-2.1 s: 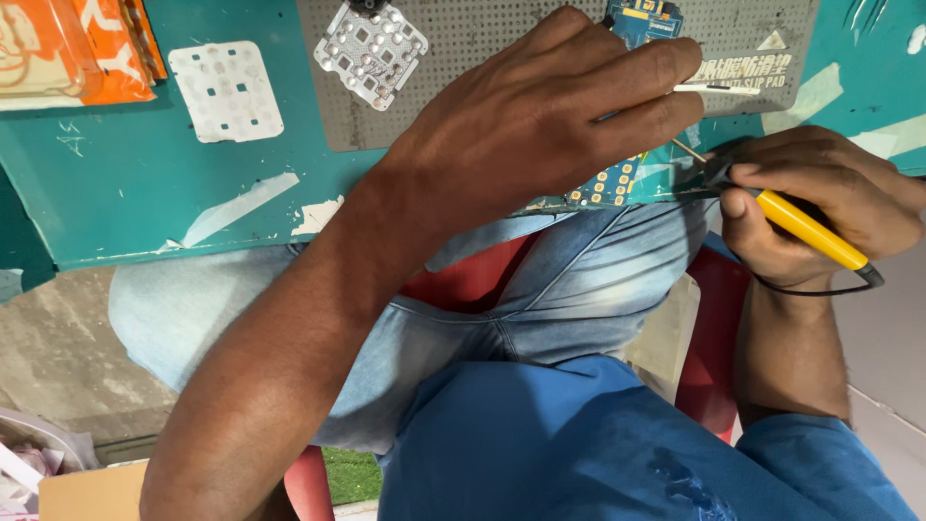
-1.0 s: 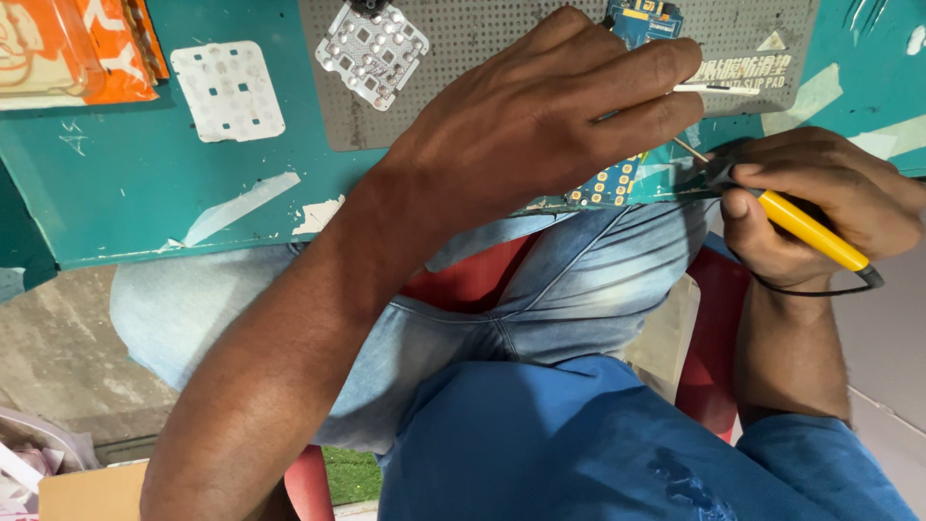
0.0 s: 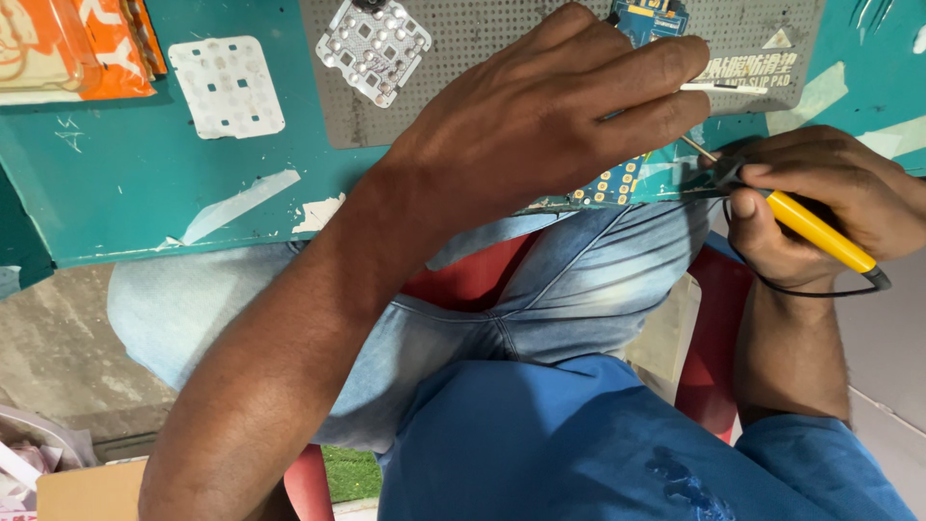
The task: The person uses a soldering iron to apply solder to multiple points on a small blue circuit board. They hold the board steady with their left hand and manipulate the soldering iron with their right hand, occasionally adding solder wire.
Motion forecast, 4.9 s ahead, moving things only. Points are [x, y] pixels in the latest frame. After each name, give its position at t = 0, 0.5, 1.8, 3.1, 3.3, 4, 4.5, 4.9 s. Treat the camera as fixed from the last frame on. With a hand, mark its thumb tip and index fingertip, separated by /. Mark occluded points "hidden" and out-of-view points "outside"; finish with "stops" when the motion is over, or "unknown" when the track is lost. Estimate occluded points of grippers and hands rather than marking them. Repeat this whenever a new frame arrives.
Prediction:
yellow-handled soldering iron: [777, 204] [776, 204] [771, 204] [763, 220] [757, 222] [655, 225] [634, 184] [636, 193]
blue circuit board with attached white display: [628, 107] [628, 108] [627, 109] [626, 111] [644, 63] stops
left hand: [626, 131]/[670, 109] [624, 132]/[669, 110] [623, 136]/[667, 114] [594, 88]/[649, 38] [589, 101]/[639, 58] [636, 244]/[655, 189] [626, 228]/[643, 173] [635, 242]/[636, 186]
right hand: [731, 179]/[758, 170] [735, 181]/[757, 169] [728, 179]/[755, 170] [731, 219]/[754, 205] [725, 229]/[753, 214] [632, 246]/[653, 227] [775, 214]/[788, 215] outside

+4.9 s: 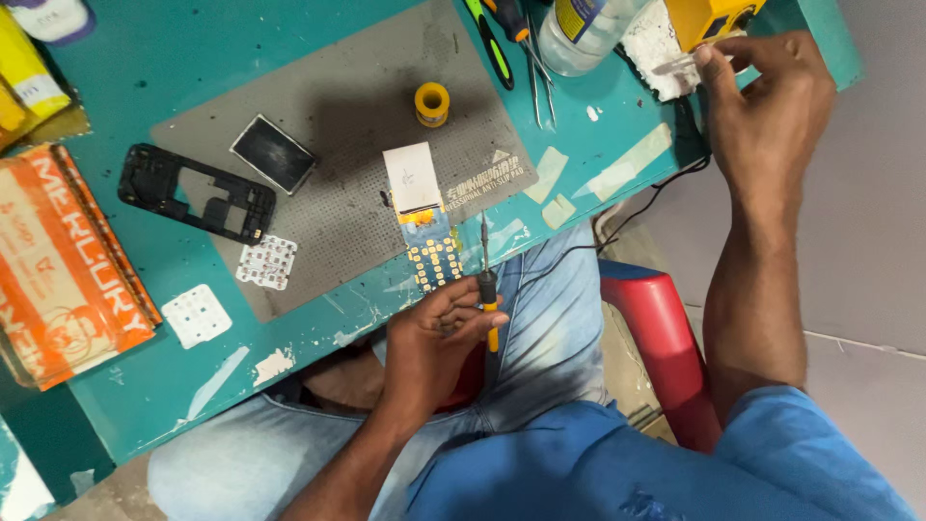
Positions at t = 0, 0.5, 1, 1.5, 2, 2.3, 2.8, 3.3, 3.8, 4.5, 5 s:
yellow-handled soldering iron: [488, 287] [506, 286] [504, 292] stops
thin metal blade: [677, 64] [599, 167] [538, 219] [535, 229] [533, 235] [533, 239] [541, 239] [555, 213] [556, 202] [539, 228] [538, 232]
left hand: [501, 319]/[489, 282] [518, 319]/[496, 286] [516, 318]/[493, 287] [515, 319]/[494, 291] [518, 319]/[490, 295] [519, 319]/[492, 297] [519, 320]/[490, 298] [508, 317]/[493, 307] [490, 316]/[495, 291] [496, 302]/[509, 295] [496, 304]/[516, 301]
right hand: [708, 61]/[721, 50] [625, 163]/[626, 163] [554, 224]/[562, 216] [546, 221]/[550, 212] [542, 229]/[545, 223] [540, 227]/[543, 221] [545, 223]/[547, 218] [555, 213]/[561, 211] [556, 210]/[559, 208] [541, 220]/[545, 216] [539, 227]/[548, 223]

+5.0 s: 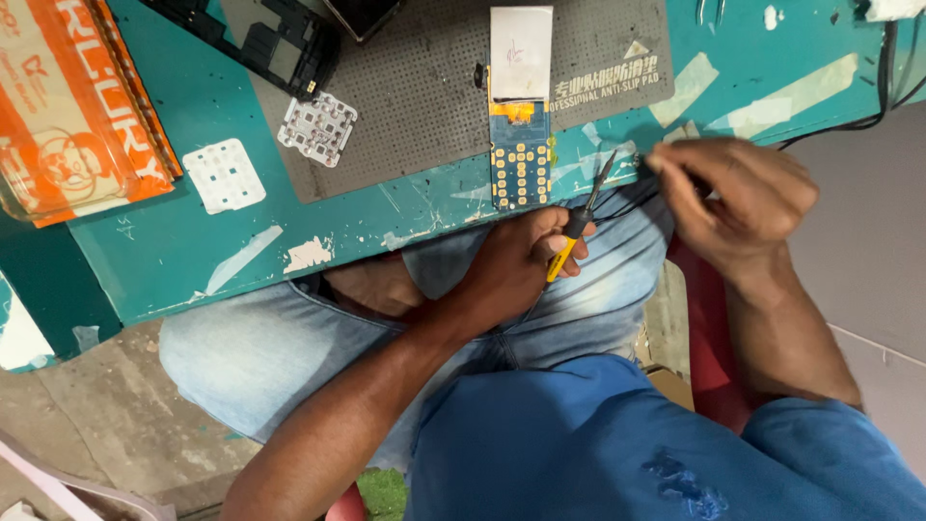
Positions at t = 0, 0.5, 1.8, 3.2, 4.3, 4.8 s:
thin metal blade: [641, 153] [645, 163] [648, 160] [661, 133] outside [895, 9]
left hand: [566, 232]/[586, 232] [594, 248]/[571, 223] [594, 251]/[565, 226] [581, 244]/[569, 227] [574, 240]/[585, 238] [573, 245]/[587, 246]
right hand: [660, 147]/[675, 144] [672, 150]/[680, 148] [686, 150]/[690, 153] [682, 140]/[687, 136] outside outside

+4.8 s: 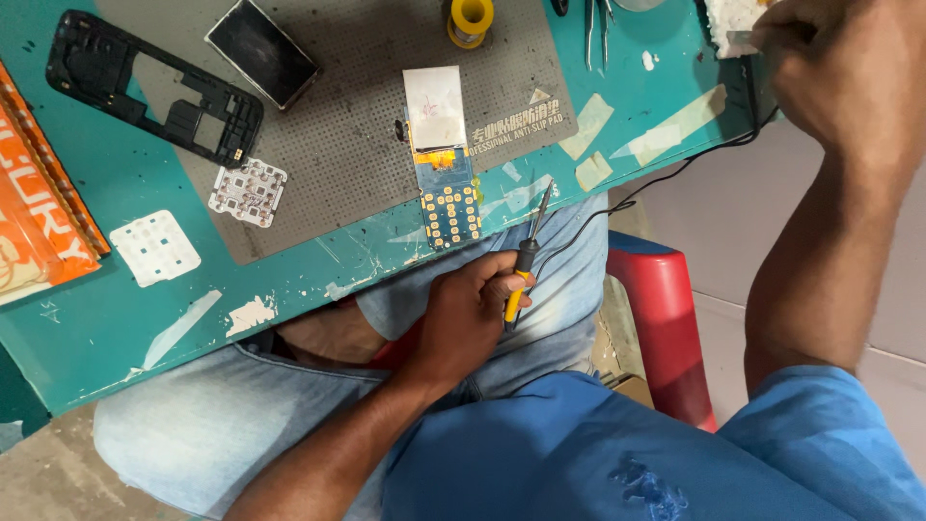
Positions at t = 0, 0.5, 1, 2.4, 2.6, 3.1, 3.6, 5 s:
yellow-handled soldering iron: [525, 256] [535, 258] [569, 235] [578, 225] [574, 224] [580, 214] [578, 212] [581, 206]
blue circuit board with attached white display: [443, 161] [443, 161] [443, 161] [445, 181] stops
left hand: [513, 271]/[527, 269] [528, 281]/[532, 267] [543, 280]/[533, 250] [431, 184]/[442, 156] [420, 179]/[445, 155] stops
right hand: [802, 54]/[773, 31] [664, 161]/[646, 169] [561, 241]/[562, 239] [553, 232]/[566, 206] [547, 226]/[560, 203] [550, 211]/[560, 191] stops

